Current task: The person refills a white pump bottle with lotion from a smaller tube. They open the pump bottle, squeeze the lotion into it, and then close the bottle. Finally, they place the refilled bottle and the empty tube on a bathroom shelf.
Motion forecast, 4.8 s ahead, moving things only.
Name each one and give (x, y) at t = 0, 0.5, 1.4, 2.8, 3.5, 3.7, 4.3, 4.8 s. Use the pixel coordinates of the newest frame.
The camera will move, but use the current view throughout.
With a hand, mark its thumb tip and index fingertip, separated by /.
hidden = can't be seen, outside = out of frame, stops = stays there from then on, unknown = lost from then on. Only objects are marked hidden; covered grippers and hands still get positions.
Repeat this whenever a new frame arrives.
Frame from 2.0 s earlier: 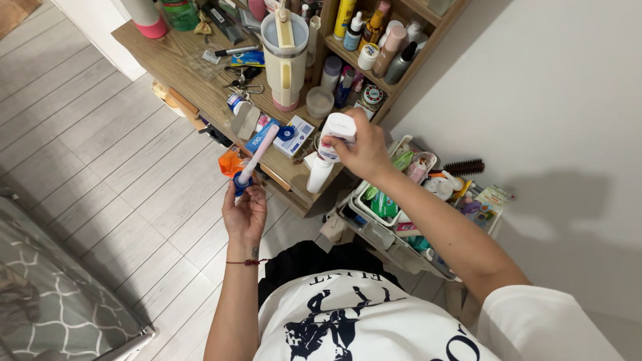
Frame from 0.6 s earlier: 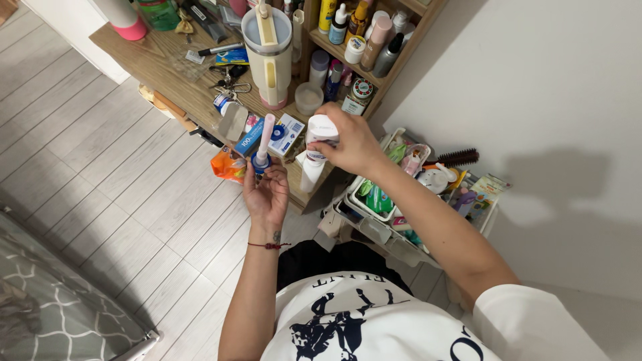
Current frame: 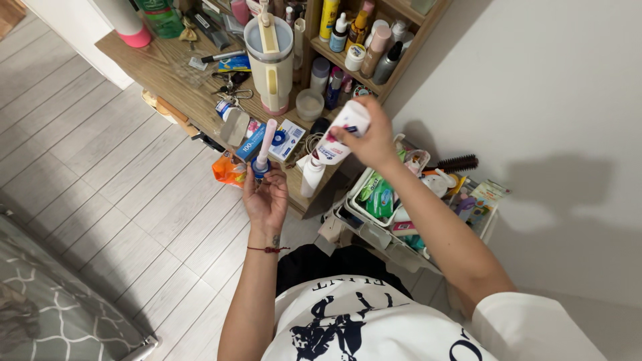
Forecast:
blue pump head with dip tube: (261, 166) (258, 167) (255, 169) (223, 169) (249, 141) (267, 134) (315, 152) (306, 154)
small white Head & Shoulders bottle: (341, 133) (349, 151) (361, 116) (338, 159) (341, 153) stops
left hand: (247, 168)/(267, 160) (244, 168)/(263, 160) (242, 171)/(259, 161) (225, 169)/(221, 164) (261, 142)/(246, 129) (281, 136)/(266, 123) (325, 160)/(315, 153) (309, 167)/(313, 142)
right hand: (333, 131)/(351, 104) (365, 135)/(368, 134) (389, 109)/(369, 116) (333, 168)/(338, 152) (328, 190)/(345, 157) (313, 189)/(341, 152) (304, 201)/(329, 155) (298, 196)/(309, 162)

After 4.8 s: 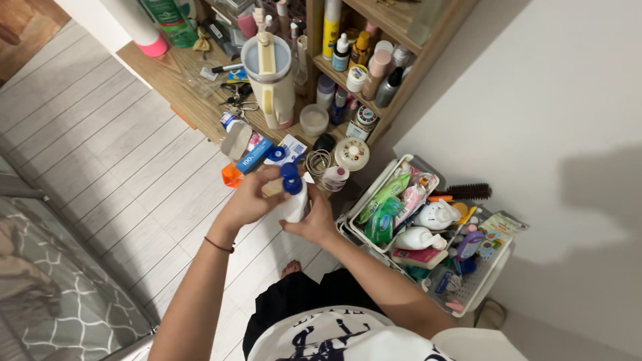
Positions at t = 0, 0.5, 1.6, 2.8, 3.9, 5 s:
white pump bottle: (297, 203) (292, 186) (297, 194) (293, 198) stops
blue pump head with dip tube: (292, 182) (280, 160) (283, 183) (290, 185) stops
small white Head & Shoulders bottle: (335, 178) (335, 178) (335, 178) (338, 174) (372, 200) (383, 222)
blue shampoo bottle cap: (276, 153) (276, 153) (276, 153) (276, 153) (340, 172) (376, 165)
left hand: (289, 199)/(296, 172) (272, 190)/(265, 157) (293, 190)/(277, 175) (262, 172)/(259, 164) (319, 193)/(333, 174) (374, 216)/(368, 153)
right hand: (282, 222)/(298, 188) (282, 213)/(294, 164) (345, 192)/(356, 171) (336, 182)/(346, 166) (358, 212)/(377, 182) (377, 210)/(425, 154)

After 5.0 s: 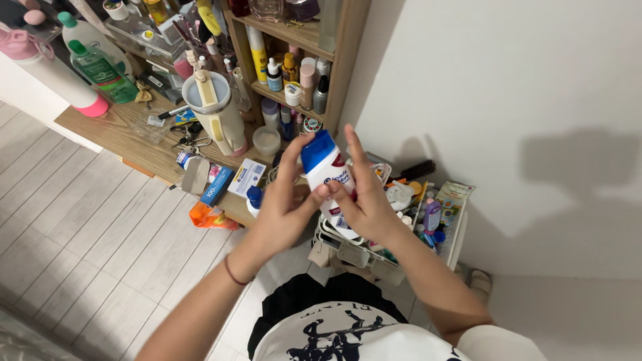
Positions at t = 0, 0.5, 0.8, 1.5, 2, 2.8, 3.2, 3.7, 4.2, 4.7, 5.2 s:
small white Head & Shoulders bottle: (333, 191) (334, 207) (324, 204) (318, 199) (314, 207) (283, 179) (283, 186) (280, 188) (278, 189) (308, 182) (325, 187)
blue shampoo bottle cap: (318, 149) (316, 161) (310, 166) (315, 159) (326, 188) (330, 159) (329, 165) (338, 181) (337, 186) (354, 188) (362, 216)
left hand: (325, 188)/(307, 138) (327, 180)/(304, 146) (327, 176)/(298, 155) (334, 200)/(331, 170) (324, 228)/(320, 206) (307, 185)/(298, 162) (309, 195)/(300, 166) (308, 204)/(304, 171) (343, 215)/(308, 168) (357, 212)/(333, 162) (372, 232)/(353, 186)
right hand: (327, 185)/(351, 128) (332, 178)/(331, 132) (333, 169)/(317, 146) (335, 174)/(333, 144) (340, 199)/(324, 165) (325, 168)/(327, 154) (343, 177)/(330, 144) (329, 203)/(354, 190) (344, 177)/(357, 207) (385, 184)/(320, 177) (369, 212)/(310, 168)

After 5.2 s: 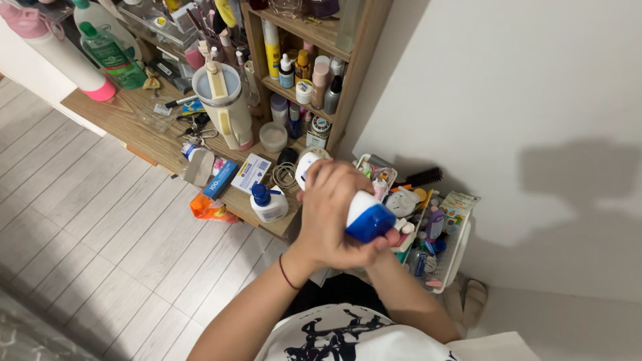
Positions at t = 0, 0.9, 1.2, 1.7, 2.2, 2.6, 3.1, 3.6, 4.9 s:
white pump bottle: (270, 207) (267, 208) (266, 208) (294, 197) (477, 314) outside outside outside outside
blue pump head with dip tube: (261, 195) (263, 195) (263, 195) (299, 156) (531, 273) outside outside outside outside
small white Head & Shoulders bottle: (336, 191) (254, 187) (211, 227) (271, 234) (434, 286) outside outside outside outside
blue shampoo bottle cap: (372, 223) (222, 148) (198, 201) (273, 205) (463, 251) outside outside outside outside
left hand: (383, 242)/(366, 192) (265, 187)/(259, 168) (226, 228)/(223, 218) (278, 243)/(281, 226) (443, 292)/(450, 279) outside outside outside outside
right hand: (380, 220)/(321, 169) (286, 222)/(279, 189) (283, 224)/(283, 186) (296, 210)/(301, 192) (479, 308)/(471, 299) outside outside outside outside

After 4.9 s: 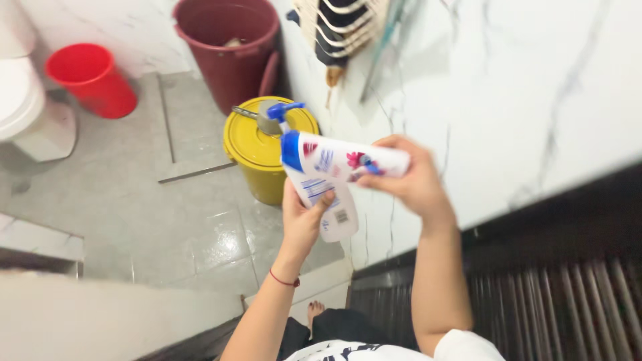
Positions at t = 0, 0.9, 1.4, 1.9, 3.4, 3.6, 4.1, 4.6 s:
white pump bottle: (323, 197) (218, 77) (161, 21) outside outside outside outside outside
blue pump head with dip tube: (282, 117) (185, 25) outside outside outside stops
small white Head & Shoulders bottle: (351, 160) (250, 22) outside outside outside outside outside outside
blue shampoo bottle cap: (291, 150) (239, 66) (208, 2) outside outside outside outside outside
left hand: (332, 192)/(313, 171) (242, 95)/(214, 72) (185, 40)/(163, 29) outside outside outside outside outside
right hand: (360, 182)/(370, 154) (253, 12)/(263, 0) outside outside outside outside outside outside

